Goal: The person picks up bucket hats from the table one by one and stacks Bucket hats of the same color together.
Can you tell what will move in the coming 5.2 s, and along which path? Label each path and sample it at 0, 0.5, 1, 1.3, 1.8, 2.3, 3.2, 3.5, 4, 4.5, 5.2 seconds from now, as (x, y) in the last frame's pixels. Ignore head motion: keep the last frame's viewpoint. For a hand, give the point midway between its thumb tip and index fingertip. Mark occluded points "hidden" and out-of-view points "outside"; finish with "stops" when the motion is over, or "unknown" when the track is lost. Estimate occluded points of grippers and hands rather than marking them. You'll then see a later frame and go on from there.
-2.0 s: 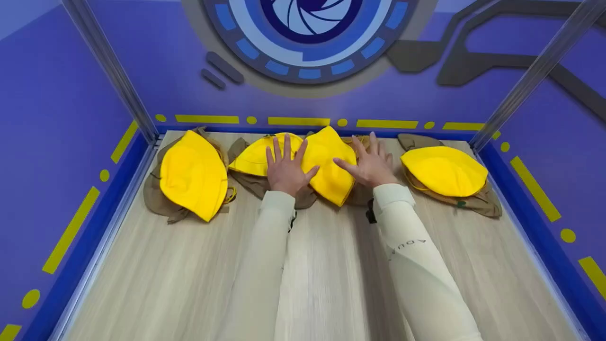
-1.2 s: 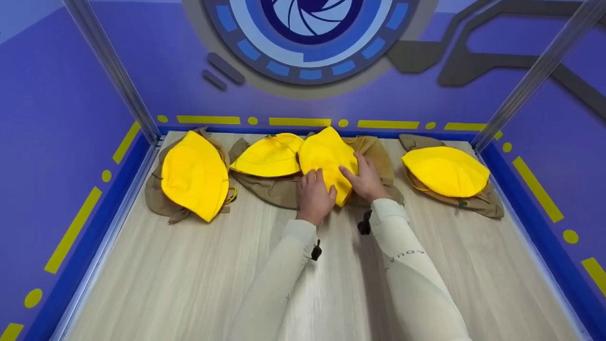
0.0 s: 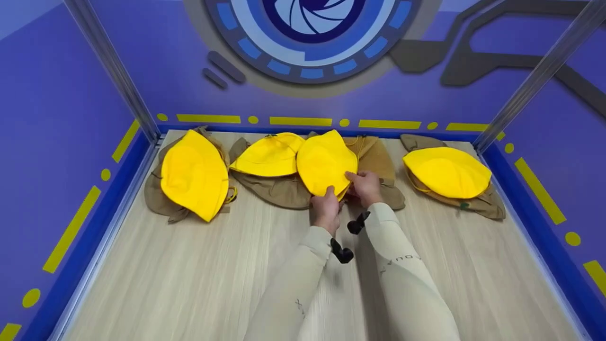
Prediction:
yellow bucket hat: (327, 163) (327, 164) (331, 157) (341, 165) (338, 177) (333, 161) (291, 184) (287, 210) (288, 234) (287, 239) (289, 241)
left hand: (332, 192) (328, 188) (324, 182) (321, 181) (309, 183) (294, 165) (250, 185) (248, 208) (250, 233) (250, 243) (305, 234)
right hand: (352, 177) (350, 178) (359, 174) (372, 163) (375, 170) (378, 160) (343, 192) (334, 215) (331, 233) (329, 242) (335, 230)

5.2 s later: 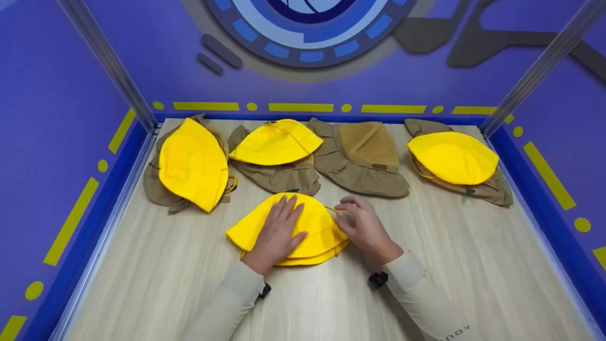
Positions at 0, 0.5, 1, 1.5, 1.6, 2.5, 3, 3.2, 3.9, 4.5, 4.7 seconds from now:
yellow bucket hat: (453, 157) (453, 157) (453, 157) (454, 157) (455, 156) (469, 126) (463, 127) (456, 126) (416, 150) (375, 186) (361, 198)
right hand: (338, 219) (354, 196) (397, 157) (419, 152) (419, 153) (477, 125) (490, 116) (490, 118) (458, 145) (400, 195) (387, 218)

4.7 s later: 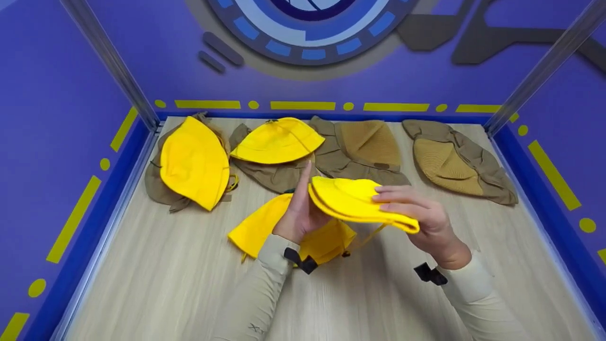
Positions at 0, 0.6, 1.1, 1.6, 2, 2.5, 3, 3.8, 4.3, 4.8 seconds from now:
yellow bucket hat: (360, 199) (357, 188) (345, 179) (346, 176) (344, 174) (328, 180) (298, 189) (294, 226) stops
left hand: (331, 176) (324, 179) (317, 174) (315, 178) (306, 190) (275, 164) (254, 184) (254, 223) (254, 221) (265, 209)
right hand: (388, 218) (396, 203) (410, 190) (391, 202) (394, 200) (380, 200) (350, 196) (340, 223) (329, 213) (288, 239)

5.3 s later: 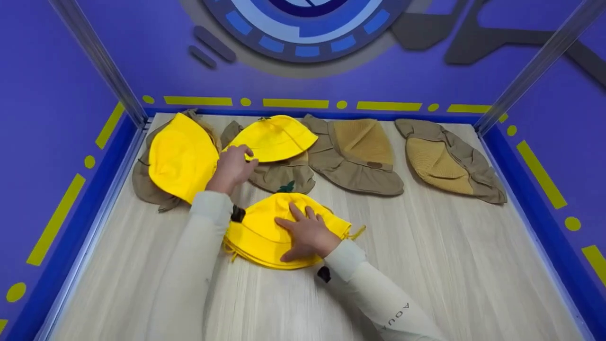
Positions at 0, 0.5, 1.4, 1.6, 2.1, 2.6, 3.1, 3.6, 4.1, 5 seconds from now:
yellow bucket hat: (272, 138) (277, 137) (276, 135) (279, 136) (284, 136) (292, 138) (301, 156) (311, 184) (296, 190) (284, 227)
left hand: (259, 162) (246, 146) (247, 154) (252, 153) (258, 149) (264, 156) (270, 171) (278, 192) (261, 195) (249, 223)

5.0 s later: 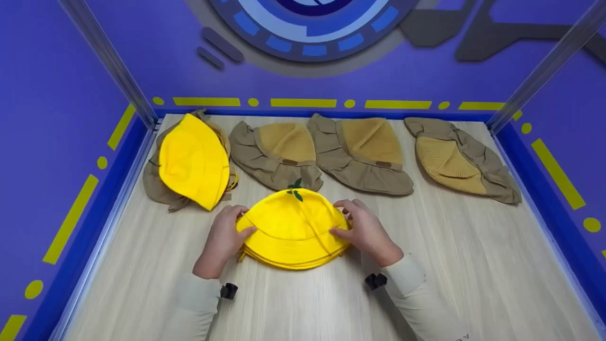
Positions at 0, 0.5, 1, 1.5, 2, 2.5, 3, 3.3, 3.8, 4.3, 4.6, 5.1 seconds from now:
yellow bucket hat: (194, 161) (194, 161) (194, 161) (194, 161) (195, 158) (194, 159) (192, 157) (192, 155) (206, 152) (256, 122) (280, 118) (317, 141)
left hand: (257, 223) (259, 222) (255, 217) (233, 210) (210, 201) (191, 201) (198, 176) (199, 176) (218, 169) (256, 167) (270, 171) (281, 188)
right hand: (335, 223) (334, 224) (298, 237) (289, 245) (289, 245) (289, 245) (289, 245) (289, 245) (289, 245) (290, 244) (290, 242) (339, 183)

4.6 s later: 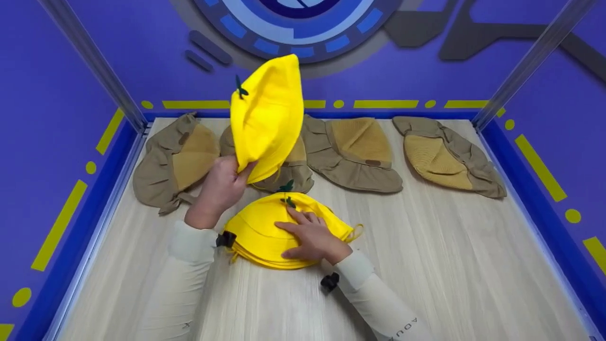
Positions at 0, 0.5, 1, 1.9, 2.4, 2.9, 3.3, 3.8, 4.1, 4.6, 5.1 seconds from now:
yellow bucket hat: (267, 118) (304, 140) (312, 176) (302, 147) (287, 182) (284, 209) (286, 220) stops
left hand: (260, 171) (270, 188) (277, 189) (240, 161) (233, 185) (231, 209) (236, 220) (238, 224) (238, 225) (240, 222) (258, 216)
right hand: (282, 242) (328, 181) (354, 163) (368, 154) (348, 182) (338, 205) (338, 214) stops

